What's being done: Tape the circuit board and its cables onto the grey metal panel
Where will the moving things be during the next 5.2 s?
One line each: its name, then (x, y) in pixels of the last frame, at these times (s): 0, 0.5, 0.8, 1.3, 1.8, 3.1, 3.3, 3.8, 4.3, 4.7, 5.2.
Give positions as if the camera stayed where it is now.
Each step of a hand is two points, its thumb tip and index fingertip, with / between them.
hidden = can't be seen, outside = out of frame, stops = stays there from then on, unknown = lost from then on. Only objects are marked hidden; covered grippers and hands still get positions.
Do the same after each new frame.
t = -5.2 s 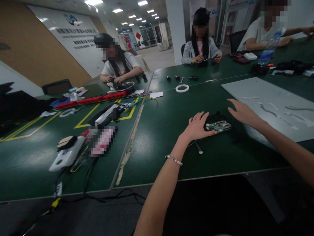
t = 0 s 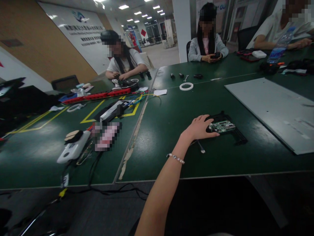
circuit board in black bracket with cables: (221, 127) (222, 125) (222, 125) (221, 122) (219, 125) (215, 124) (213, 123) (212, 122) (207, 121) stops
grey metal panel: (280, 111) (280, 111) (273, 116) (264, 122) (241, 127) (220, 131) (218, 129) (218, 129) (214, 128) (210, 127) (210, 127)
white tape strip: hidden hidden hidden (274, 102) (241, 103) hidden hidden hidden hidden hidden hidden
white tape strip: hidden hidden hidden (282, 93) (244, 94) (217, 97) (214, 96) (250, 91) (246, 91) stops
white tape strip: hidden hidden hidden (291, 91) (249, 92) (221, 96) (218, 93) (248, 87) (248, 86) (248, 85) (244, 84)
left hand: (219, 135)/(215, 119) (219, 135)/(215, 119) (221, 136)/(216, 117) (218, 132)/(219, 109) (215, 137)/(216, 112) (211, 136)/(212, 111) (209, 136)/(209, 111) (209, 135)/(207, 111) (205, 133)/(201, 110) (206, 133)/(202, 110) (206, 133)/(201, 108)

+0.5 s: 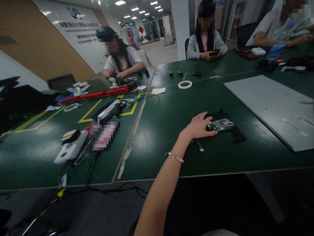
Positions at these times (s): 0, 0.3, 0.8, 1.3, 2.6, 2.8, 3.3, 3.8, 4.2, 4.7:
circuit board in black bracket with cables: (220, 124) (220, 124) (219, 121) (218, 123) (214, 123) (211, 121) (210, 121) (206, 120) stops
grey metal panel: (279, 109) (272, 113) (263, 120) (239, 125) (218, 129) (216, 127) (217, 127) (212, 126) (208, 125) (208, 125)
white tape strip: hidden hidden (273, 100) (239, 101) hidden hidden hidden hidden hidden hidden
white tape strip: hidden hidden (280, 91) (242, 93) (216, 96) (213, 94) (248, 89) (245, 89) stops
white tape strip: hidden hidden (290, 89) (248, 90) (220, 94) (217, 91) (247, 85) (247, 84) (246, 83) (242, 82)
left hand: (218, 134)/(214, 118) (219, 134)/(215, 116) (216, 131)/(217, 108) (213, 135)/(215, 110) (209, 135)/(210, 110) (208, 134)/(207, 109) (208, 133)/(206, 110) (203, 132)/(200, 109) (205, 132)/(200, 109) (205, 131)/(199, 106)

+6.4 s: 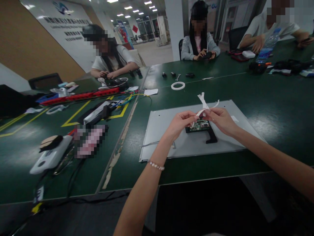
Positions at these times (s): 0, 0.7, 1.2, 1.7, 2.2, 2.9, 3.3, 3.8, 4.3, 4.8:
white tape strip: (205, 109) (188, 113) (186, 115) (186, 115) (185, 117) (186, 116) (187, 114) (187, 115) (190, 113) (179, 121)
white tape strip: (202, 100) (203, 102) (186, 104) (188, 104) (191, 104) (194, 102) (191, 102) (189, 104) (197, 96) (202, 105)
white tape strip: (203, 97) (207, 96) (188, 100) (190, 100) (192, 99) (196, 97) (194, 98) (192, 100) (199, 91) (209, 106)
left hand: (199, 117)/(197, 119) (182, 116)/(184, 117) (181, 117)/(183, 119) (182, 118)/(182, 117) (179, 120)/(176, 116) (178, 122)/(184, 119) (182, 118)/(186, 118) (184, 118)/(188, 115) (188, 119)/(189, 114) (188, 110)/(192, 104)
right hand: (205, 112)/(201, 113) (208, 109)/(205, 111) (190, 108)/(190, 112) (193, 108)/(193, 112) (195, 109)/(195, 113) (198, 105)/(196, 110) (196, 105)/(195, 111) (194, 107)/(194, 112) (201, 101)/(198, 106) (212, 109)/(210, 114)

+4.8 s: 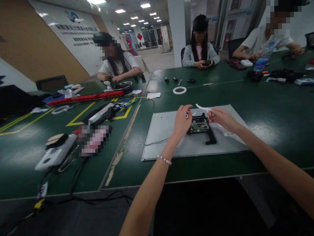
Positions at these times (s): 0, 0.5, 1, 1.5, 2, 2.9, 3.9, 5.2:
white tape strip: (202, 108) (204, 115) stops
white tape strip: (209, 109) (207, 111) (213, 113) stops
left hand: (190, 112)/(193, 107) (198, 115)/(201, 113) (202, 118)/(204, 117) (201, 117)/(202, 115) (201, 118)/(203, 117) (201, 118)/(203, 116) (200, 118)/(203, 115) (198, 113)/(200, 107)
right hand: (211, 112)/(210, 117) (207, 115)/(208, 117) (210, 120)/(211, 117) (209, 121)/(211, 119) (210, 123)/(210, 121) (210, 122)/(210, 122) (210, 122)/(219, 124) (214, 113)/(217, 122)

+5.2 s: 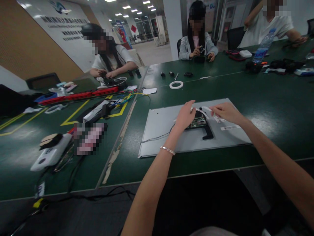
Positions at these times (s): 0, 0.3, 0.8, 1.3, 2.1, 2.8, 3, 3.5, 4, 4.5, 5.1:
white tape strip: (209, 109) (206, 113) (195, 111) (183, 120) (202, 124) (208, 130) (208, 130) (208, 130) (205, 132) (207, 130) (208, 129)
left hand: (194, 108)/(196, 102) (200, 110)/(203, 111) (188, 111)/(188, 113) (178, 118)/(178, 121) (195, 126)/(195, 129) (204, 133)/(202, 139) (204, 133)/(201, 137) (203, 132)/(198, 134) (196, 135)/(192, 139) (203, 132)/(198, 138) (205, 131)/(201, 134)
right hand: (210, 108)/(213, 117) (205, 112)/(207, 120) (203, 116)/(197, 110) (194, 124)/(188, 124) (213, 124)/(209, 124) (217, 130)/(213, 132) (218, 130)/(214, 132) (214, 125)/(216, 131) (217, 124)/(217, 129) (214, 127)/(216, 132) (212, 128)/(215, 131)

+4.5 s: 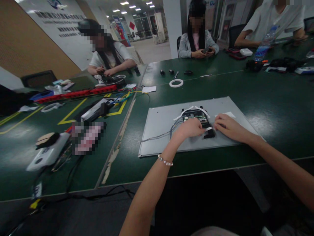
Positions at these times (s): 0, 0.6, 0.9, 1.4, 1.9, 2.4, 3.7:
left hand: (204, 131)/(199, 137) (205, 130)/(202, 133) (203, 130)/(200, 131) (196, 134)/(196, 134) (213, 144)/(208, 131) (211, 143)/(208, 130) (197, 143)/(195, 132)
right hand: (215, 126)/(217, 131) (213, 127)/(216, 130) (215, 128)/(218, 130) (218, 124)/(221, 127) (219, 140)/(213, 129) (217, 143)/(212, 129) (227, 150)/(217, 128)

